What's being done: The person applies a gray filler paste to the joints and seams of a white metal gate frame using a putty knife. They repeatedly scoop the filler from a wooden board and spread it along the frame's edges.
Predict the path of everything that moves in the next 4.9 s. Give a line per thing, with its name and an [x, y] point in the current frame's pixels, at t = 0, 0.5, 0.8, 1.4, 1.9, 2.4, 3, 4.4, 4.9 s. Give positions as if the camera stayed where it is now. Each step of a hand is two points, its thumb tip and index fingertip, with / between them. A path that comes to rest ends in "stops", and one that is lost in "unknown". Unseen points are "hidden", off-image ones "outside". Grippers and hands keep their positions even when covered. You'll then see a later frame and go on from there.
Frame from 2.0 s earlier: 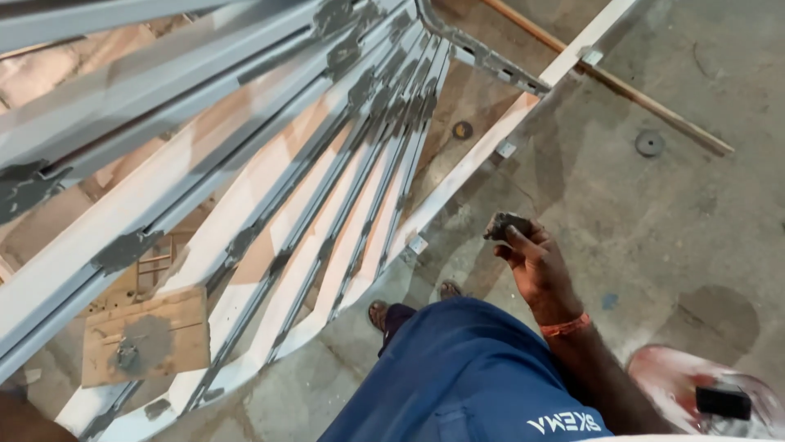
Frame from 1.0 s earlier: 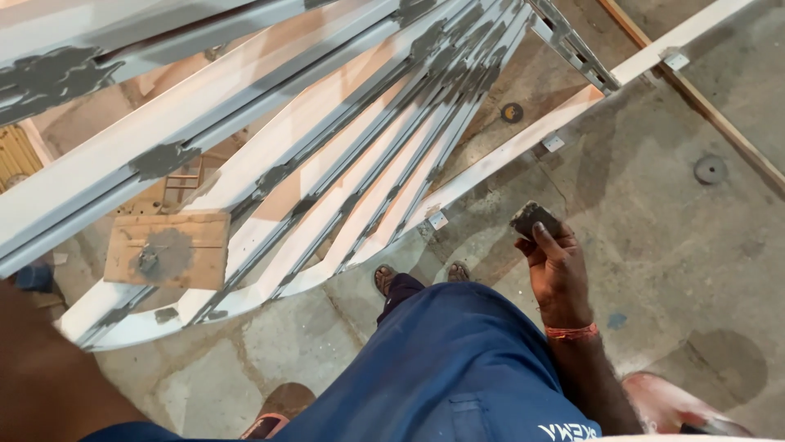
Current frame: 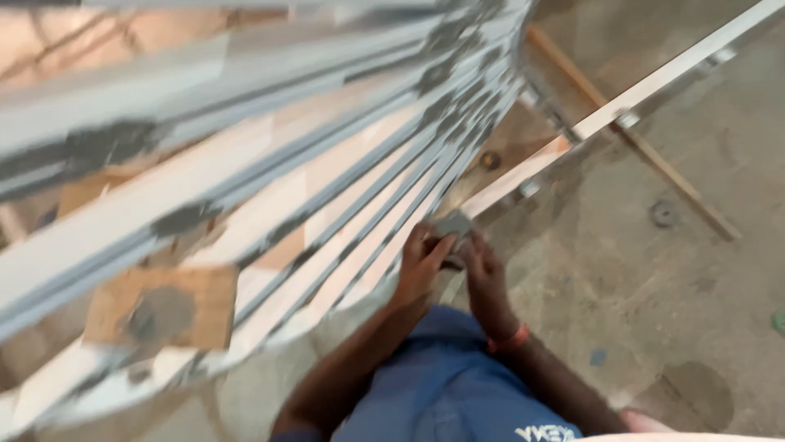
small flat putty knife: [450, 230] [478, 201] [543, 155] [567, 169] [547, 179] [505, 204] [474, 238] [475, 242] [466, 241]
left hand: [448, 241]/[443, 242] [466, 204]/[468, 205] [529, 159]/[527, 160] [556, 173]/[553, 178] [537, 183]/[534, 187] [496, 214]/[495, 211] [469, 248]/[468, 245] [466, 251]/[466, 248] [459, 251]/[457, 248]
right hand: [466, 247]/[456, 233] [507, 220]/[520, 197] [579, 158]/[580, 152] [598, 161]/[590, 158] [591, 143]/[577, 137] [595, 8]/outside [500, 18]/outside [512, 22]/outside [502, 43]/outside

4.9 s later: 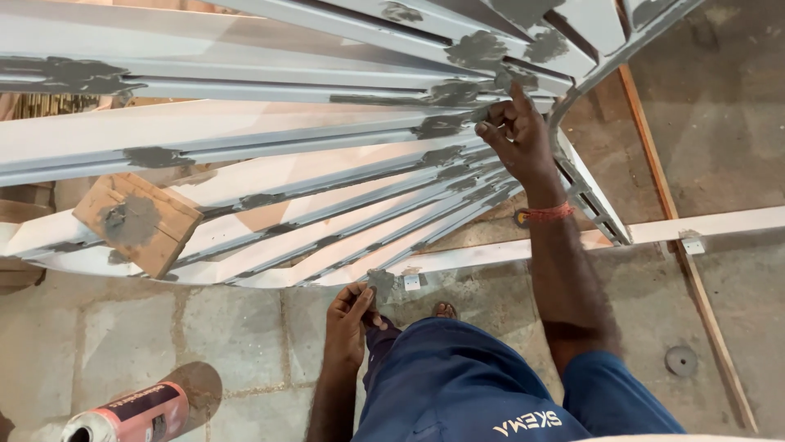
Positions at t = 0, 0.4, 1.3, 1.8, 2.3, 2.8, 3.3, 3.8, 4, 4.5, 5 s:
small flat putty knife: [379, 286] [355, 278] [306, 235] [303, 232] [301, 231] [296, 236] [282, 242] [285, 242] stops
left hand: [367, 292]/[370, 288] [341, 281]/[347, 279] [294, 236]/[300, 237] [290, 232]/[297, 233] [288, 231]/[296, 231] [284, 237]/[293, 237] [269, 242]/[277, 243] [271, 243]/[281, 242] [274, 240]/[284, 240] stops
right hand: [478, 127]/[510, 72] [477, 109]/[469, 67] [476, 111]/[451, 71] [452, 121]/[455, 60] [437, 136]/[461, 70] [427, 130]/[453, 64] [439, 146]/[428, 113] [473, 128]/[444, 106] [455, 146]/[437, 115] [419, 150]/[419, 105] [419, 159]/[428, 122]

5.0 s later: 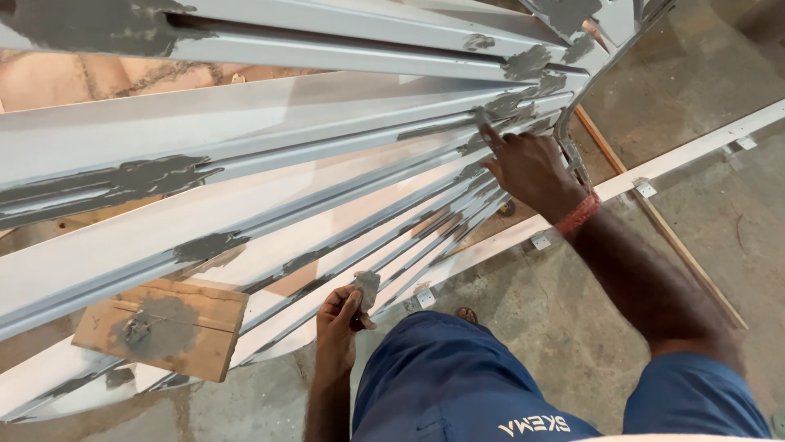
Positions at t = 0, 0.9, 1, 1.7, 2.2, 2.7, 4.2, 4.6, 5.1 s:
small flat putty knife: [365, 290] [387, 300] [394, 299] [445, 287] [468, 279] [485, 272] [525, 228] [533, 250] [497, 258]
left hand: [353, 294]/[359, 292] [375, 304]/[379, 300] [384, 303]/[387, 300] [437, 294]/[438, 291] [460, 287]/[460, 283] [477, 279]/[476, 276] [511, 228]/[511, 223] [520, 245]/[524, 245] [485, 258]/[488, 255]
right hand: [484, 167]/[486, 127] [525, 133]/[520, 110] [514, 125]/[514, 105] [518, 130]/[540, 98] [522, 126]/[536, 85] [527, 120]/[536, 84] [558, 237]/[546, 219] [567, 238]/[558, 233] [573, 161]/[561, 143]

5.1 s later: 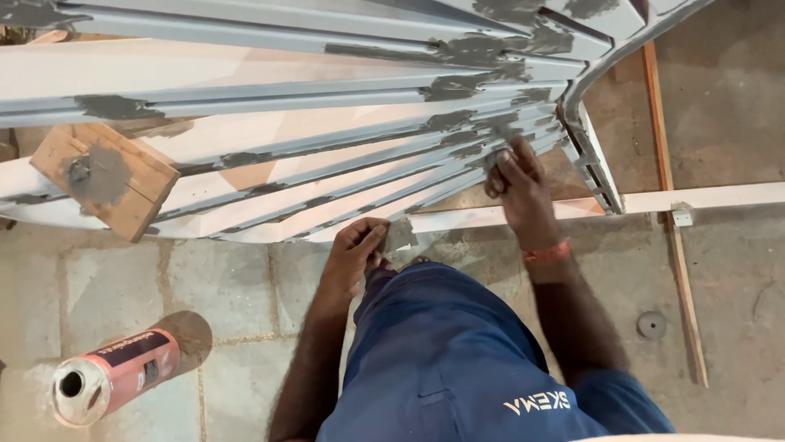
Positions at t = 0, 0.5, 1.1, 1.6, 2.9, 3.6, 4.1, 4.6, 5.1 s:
small flat putty knife: [396, 235] [386, 247] [389, 247] [385, 252] [395, 249] [361, 238] [352, 233] [344, 232] [344, 235]
left hand: [382, 229]/[390, 228] [370, 244]/[379, 242] [372, 244]/[381, 242] [369, 247]/[378, 247] [380, 243]/[388, 243] [345, 229]/[354, 230] [337, 224]/[346, 223] [329, 221]/[339, 223] [330, 225]/[340, 225]
right hand: [501, 160]/[500, 136] [441, 127]/[487, 87] [438, 136]/[479, 97] [469, 126]/[495, 87] [461, 138]/[510, 94] [450, 141]/[486, 113] [449, 139]/[471, 98] [439, 138]/[465, 101] [440, 136]/[450, 101]

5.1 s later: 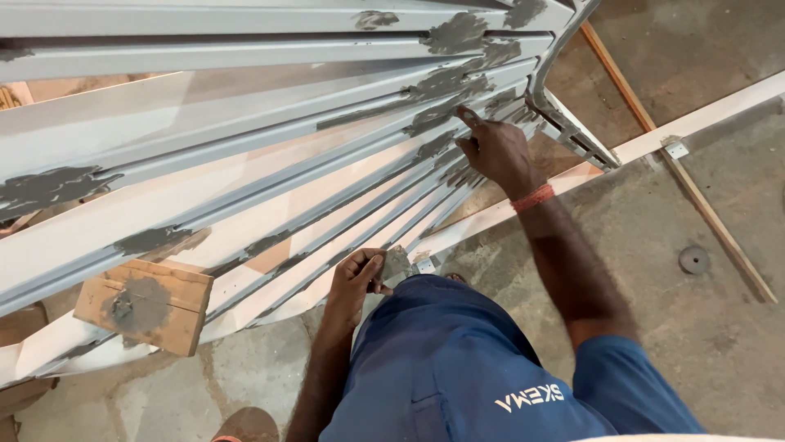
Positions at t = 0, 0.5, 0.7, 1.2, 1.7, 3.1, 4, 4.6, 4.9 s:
small flat putty knife: [394, 263] [377, 266] [366, 276] [367, 274] [362, 271] [363, 239] [350, 259] [343, 262] [340, 264]
left hand: [378, 257]/[387, 255] [360, 265]/[370, 262] [351, 274]/[361, 272] [352, 273]/[361, 270] [344, 268]/[354, 265] [345, 227]/[357, 232] [334, 248]/[344, 253] [326, 252]/[336, 256] [325, 253]/[335, 256]
right hand: [458, 143]/[458, 107] [483, 126]/[476, 108] [461, 149]/[482, 100] [420, 167]/[451, 125] [426, 171]/[443, 134] [399, 242]/[372, 237] [471, 147]/[440, 125] [464, 138]/[436, 110] [458, 144]/[429, 118]

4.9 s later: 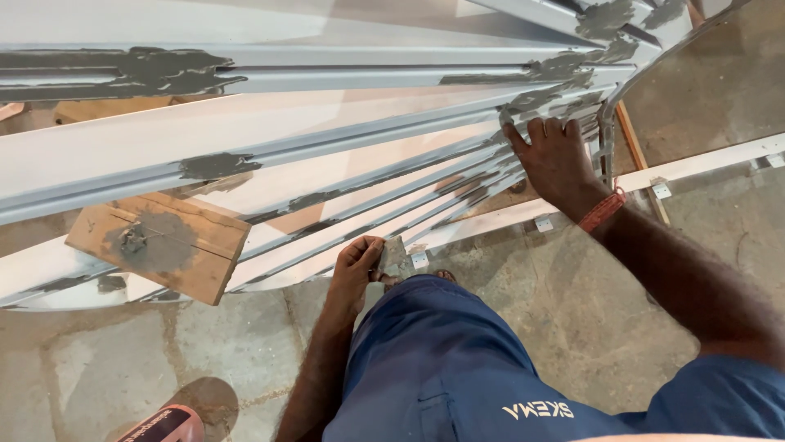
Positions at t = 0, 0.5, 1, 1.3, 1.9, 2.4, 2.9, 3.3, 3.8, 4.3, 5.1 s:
small flat putty knife: [391, 255] [388, 250] [378, 248] [379, 253] [370, 260] [395, 257] [453, 262] [457, 276] [455, 279] [463, 279] [465, 279]
left hand: [377, 242]/[386, 247] [371, 239]/[380, 245] [364, 240]/[372, 245] [366, 245]/[376, 248] [355, 252]/[364, 256] [381, 248]/[391, 252] [434, 251]/[443, 256] [443, 269]/[449, 273] [438, 275]/[445, 275] [445, 275]/[452, 277] [447, 274]/[455, 276]
right hand: [534, 154]/[511, 123] [537, 142]/[516, 114] [537, 147]/[523, 123] [514, 161]/[511, 116] [531, 147]/[506, 115] [541, 153]/[517, 120] [535, 176]/[504, 157] [533, 157]/[497, 144] [538, 172]/[502, 151] [535, 167]/[497, 145] [535, 149]/[486, 139]

